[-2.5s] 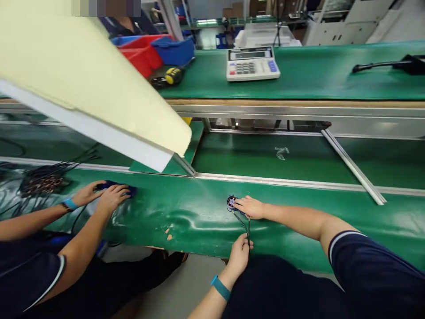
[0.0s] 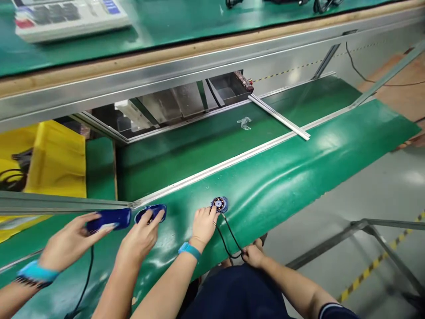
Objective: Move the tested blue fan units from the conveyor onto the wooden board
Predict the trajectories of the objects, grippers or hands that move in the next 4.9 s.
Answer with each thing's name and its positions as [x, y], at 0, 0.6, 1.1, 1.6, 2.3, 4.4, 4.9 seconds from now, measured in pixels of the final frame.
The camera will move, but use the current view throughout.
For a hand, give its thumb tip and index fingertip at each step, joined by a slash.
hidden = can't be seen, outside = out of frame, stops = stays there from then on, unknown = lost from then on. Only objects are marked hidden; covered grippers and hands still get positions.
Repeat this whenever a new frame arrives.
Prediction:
blue fan unit with black cord: [220, 205] [220, 204] [217, 200] [218, 197] [232, 185] [240, 199] outside
blue fan unit with black cord: hidden [207, 216] [203, 213] [205, 211] [215, 203] [234, 198] [349, 251]
left hand: [217, 213]/[215, 209] [210, 218]/[204, 213] [207, 215]/[202, 208] [208, 214]/[206, 208] [219, 205]/[213, 201] [233, 200]/[231, 199] unknown
right hand: [244, 257]/[244, 258] [247, 243]/[244, 229] [215, 207]/[217, 193] [218, 202]/[216, 192] [233, 190]/[232, 182] [269, 260]/[271, 259] outside

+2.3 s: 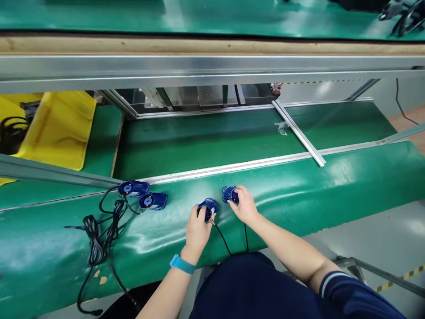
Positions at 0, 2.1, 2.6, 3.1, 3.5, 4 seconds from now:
blue fan unit with black cord: [230, 194] [234, 213] outside outside hidden outside
blue fan unit with black cord: [208, 209] [229, 211] [337, 316] outside hidden hidden
left hand: [211, 212]/[206, 205] [227, 213]/[225, 210] unknown
right hand: [230, 200]/[231, 191] [246, 284]/[249, 283] outside unknown

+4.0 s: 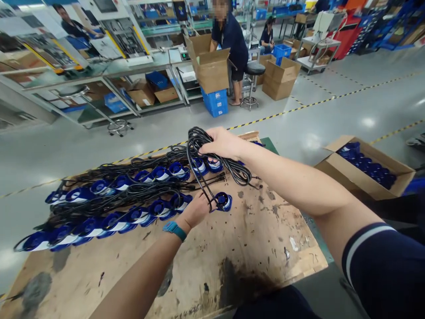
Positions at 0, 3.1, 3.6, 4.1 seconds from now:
right hand: [201, 152]/[201, 148] [303, 271]/[306, 260] outside outside

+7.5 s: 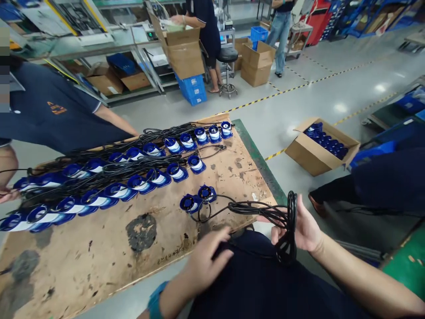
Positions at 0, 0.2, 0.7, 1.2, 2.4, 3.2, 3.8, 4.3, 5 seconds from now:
pair of blue fan units with black cords: [199, 199] [199, 200] [202, 205] [199, 203] [201, 201] [216, 152] [212, 149] [213, 147] [201, 165]
left hand: [227, 252]/[230, 230] [207, 233]/[192, 210] [212, 220]/[215, 217] [220, 223]/[207, 220] [200, 201]/[201, 197] [218, 160]/[220, 160] [206, 166]/[194, 155] [213, 161]/[210, 149] [207, 175]/[194, 170]
right hand: [296, 197]/[263, 212] [297, 211]/[263, 218] [277, 239]/[271, 200] [252, 216]/[243, 208] [246, 162]/[250, 163] [187, 123]/[180, 115] [192, 105]/[191, 100] [192, 107]/[190, 100] [177, 158]/[169, 153]

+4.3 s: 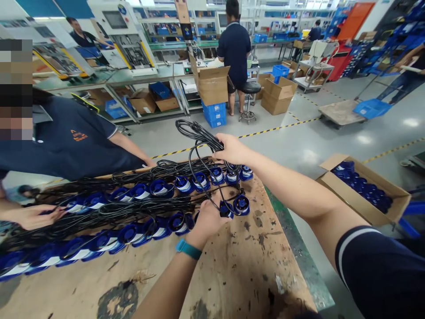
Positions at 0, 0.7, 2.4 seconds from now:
pair of blue fan units with black cords: [234, 207] [212, 219] hidden
left hand: [228, 215]/[227, 199] [220, 243]/[204, 232] unknown
right hand: [215, 155]/[214, 147] [187, 205]/[180, 197] outside

